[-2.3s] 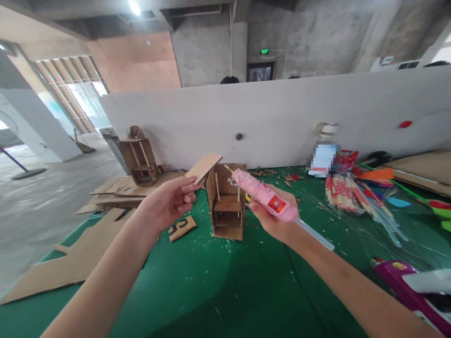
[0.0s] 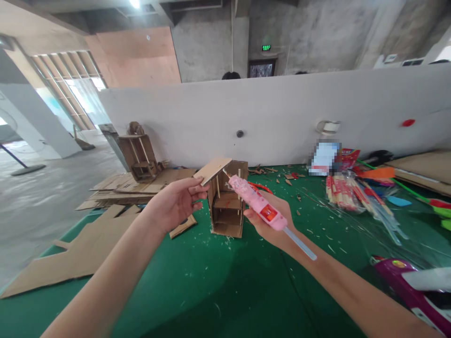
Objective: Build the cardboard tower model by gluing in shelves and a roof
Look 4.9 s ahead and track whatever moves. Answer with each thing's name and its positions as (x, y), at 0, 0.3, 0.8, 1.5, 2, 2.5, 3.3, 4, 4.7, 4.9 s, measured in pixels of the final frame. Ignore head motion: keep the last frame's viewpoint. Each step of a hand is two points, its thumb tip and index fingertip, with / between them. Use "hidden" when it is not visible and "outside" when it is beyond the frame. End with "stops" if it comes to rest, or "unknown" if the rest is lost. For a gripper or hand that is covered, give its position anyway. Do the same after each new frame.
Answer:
pink hot glue gun: (259, 204) (248, 218) (245, 221) (247, 224) (250, 219) (246, 222) (248, 218) (253, 211) (249, 219) (254, 211)
right hand: (243, 210)/(252, 213) (233, 225)/(242, 222) (231, 230)/(241, 224) (230, 233)/(239, 227) (234, 228)/(240, 220) (232, 234)/(237, 224) (236, 232)/(239, 220) (238, 224)/(247, 218) (234, 232)/(242, 223) (238, 224)/(250, 220)

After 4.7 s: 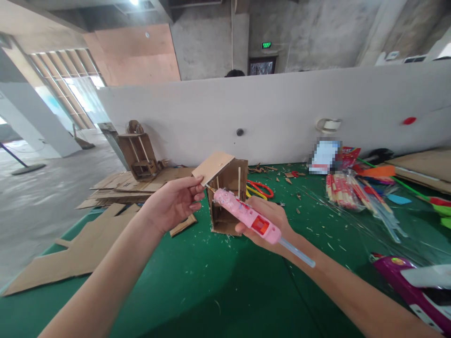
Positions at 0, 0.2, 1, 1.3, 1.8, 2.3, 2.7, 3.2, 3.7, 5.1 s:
pink hot glue gun: (249, 217) (254, 209) (258, 206) (256, 208) (255, 208) (266, 197) (269, 194) (267, 196) (262, 201) (247, 221)
right hand: (234, 229)/(242, 221) (238, 221)/(250, 218) (242, 215)/(249, 211) (241, 219)/(246, 212) (242, 220)/(246, 208) (248, 204)/(259, 207) (253, 202)/(261, 204) (251, 203)/(261, 206) (247, 213)/(251, 205) (231, 232)/(239, 223)

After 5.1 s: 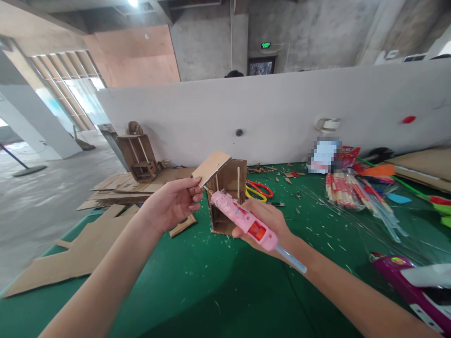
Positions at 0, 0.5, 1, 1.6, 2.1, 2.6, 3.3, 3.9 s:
small square cardboard panel: (211, 167) (211, 167) (205, 173) (211, 180) (211, 179) (211, 180) (211, 186) (207, 176)
pink hot glue gun: (245, 222) (244, 226) (294, 175) (286, 173) (282, 176) (284, 172) (301, 207) (282, 167)
left hand: (202, 182)/(199, 185) (201, 181)/(199, 184) (194, 185)/(196, 182) (202, 190)/(203, 187) (200, 188)/(202, 187) (202, 189)/(201, 189) (200, 199)/(199, 198) (197, 188)/(199, 186)
right hand: (230, 233)/(238, 223) (231, 239)/(237, 226) (284, 189)/(271, 199) (275, 183)/(270, 198) (270, 187)/(278, 208) (275, 181)/(269, 195) (294, 213)/(279, 225) (275, 177)/(268, 189)

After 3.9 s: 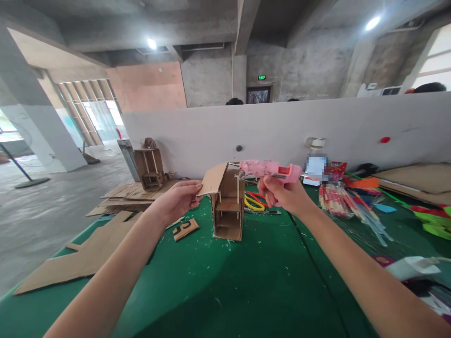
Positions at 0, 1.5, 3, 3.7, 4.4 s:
pink hot glue gun: (270, 171) (260, 179) (259, 180) (259, 181) (257, 184)
right hand: (263, 177)/(261, 190) (252, 184)/(254, 196) (252, 185)/(250, 199) (252, 186)/(252, 201) (250, 191)/(250, 204)

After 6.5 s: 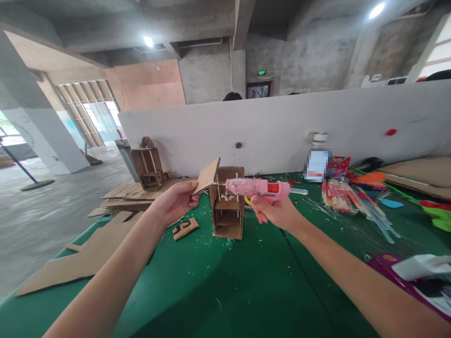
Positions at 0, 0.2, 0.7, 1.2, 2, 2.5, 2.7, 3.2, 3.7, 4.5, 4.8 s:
pink hot glue gun: (258, 189) (261, 184) (255, 191) (263, 183) (257, 190) (257, 192) (254, 192) (247, 197) (254, 193) (257, 192) (247, 200)
right hand: (249, 198)/(242, 203) (253, 193)/(249, 202) (249, 201)/(254, 212) (261, 190)/(257, 204) (248, 199)/(259, 209) (249, 202)/(259, 214) (247, 204)/(257, 213) (238, 208)/(254, 215) (244, 203)/(259, 213) (247, 201)/(259, 212) (239, 212)/(253, 218)

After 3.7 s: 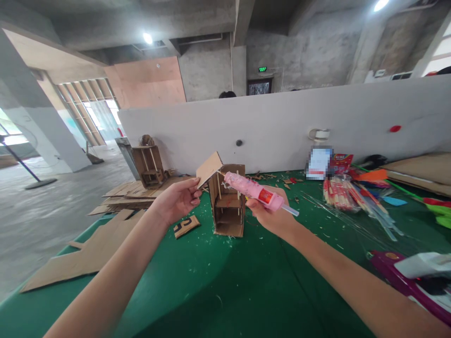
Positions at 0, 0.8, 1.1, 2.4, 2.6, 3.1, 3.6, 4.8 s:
small square cardboard panel: (209, 168) (209, 169) (210, 168) (191, 150) (200, 145) (226, 142) (233, 157) (236, 168)
pink hot glue gun: (255, 191) (258, 189) (248, 198) (288, 179) (302, 187) (304, 194) (304, 199) (303, 198)
left hand: (198, 181)/(199, 182) (199, 181)/(199, 182) (200, 181)/(199, 181) (186, 166)/(181, 169) (192, 160)/(189, 162) (206, 152)/(209, 150) (214, 165)/(222, 162) (217, 186)/(192, 143)
right hand: (245, 201)/(260, 211) (248, 199)/(260, 210) (240, 210)/(254, 215) (282, 182)/(273, 191) (295, 184)/(291, 194) unknown

